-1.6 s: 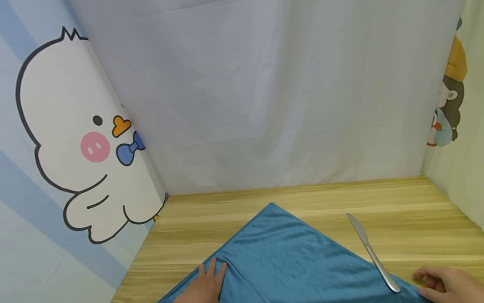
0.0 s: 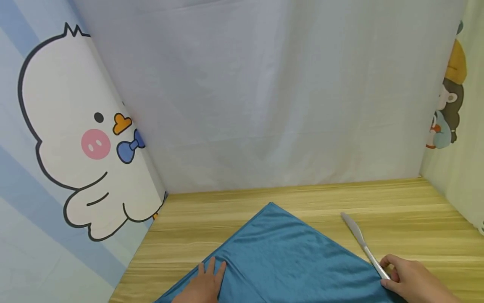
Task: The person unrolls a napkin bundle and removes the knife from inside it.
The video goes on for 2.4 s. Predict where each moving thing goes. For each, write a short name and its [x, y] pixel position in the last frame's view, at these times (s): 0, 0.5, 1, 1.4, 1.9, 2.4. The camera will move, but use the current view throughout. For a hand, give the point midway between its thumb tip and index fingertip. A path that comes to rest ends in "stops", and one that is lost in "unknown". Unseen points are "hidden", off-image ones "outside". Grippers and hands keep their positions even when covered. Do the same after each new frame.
silver table knife: [368, 250] [365, 250] [364, 245] [367, 238] [369, 230] [367, 231]
right hand: [366, 268] [367, 264] [369, 256] [371, 248] [368, 238] [369, 245]

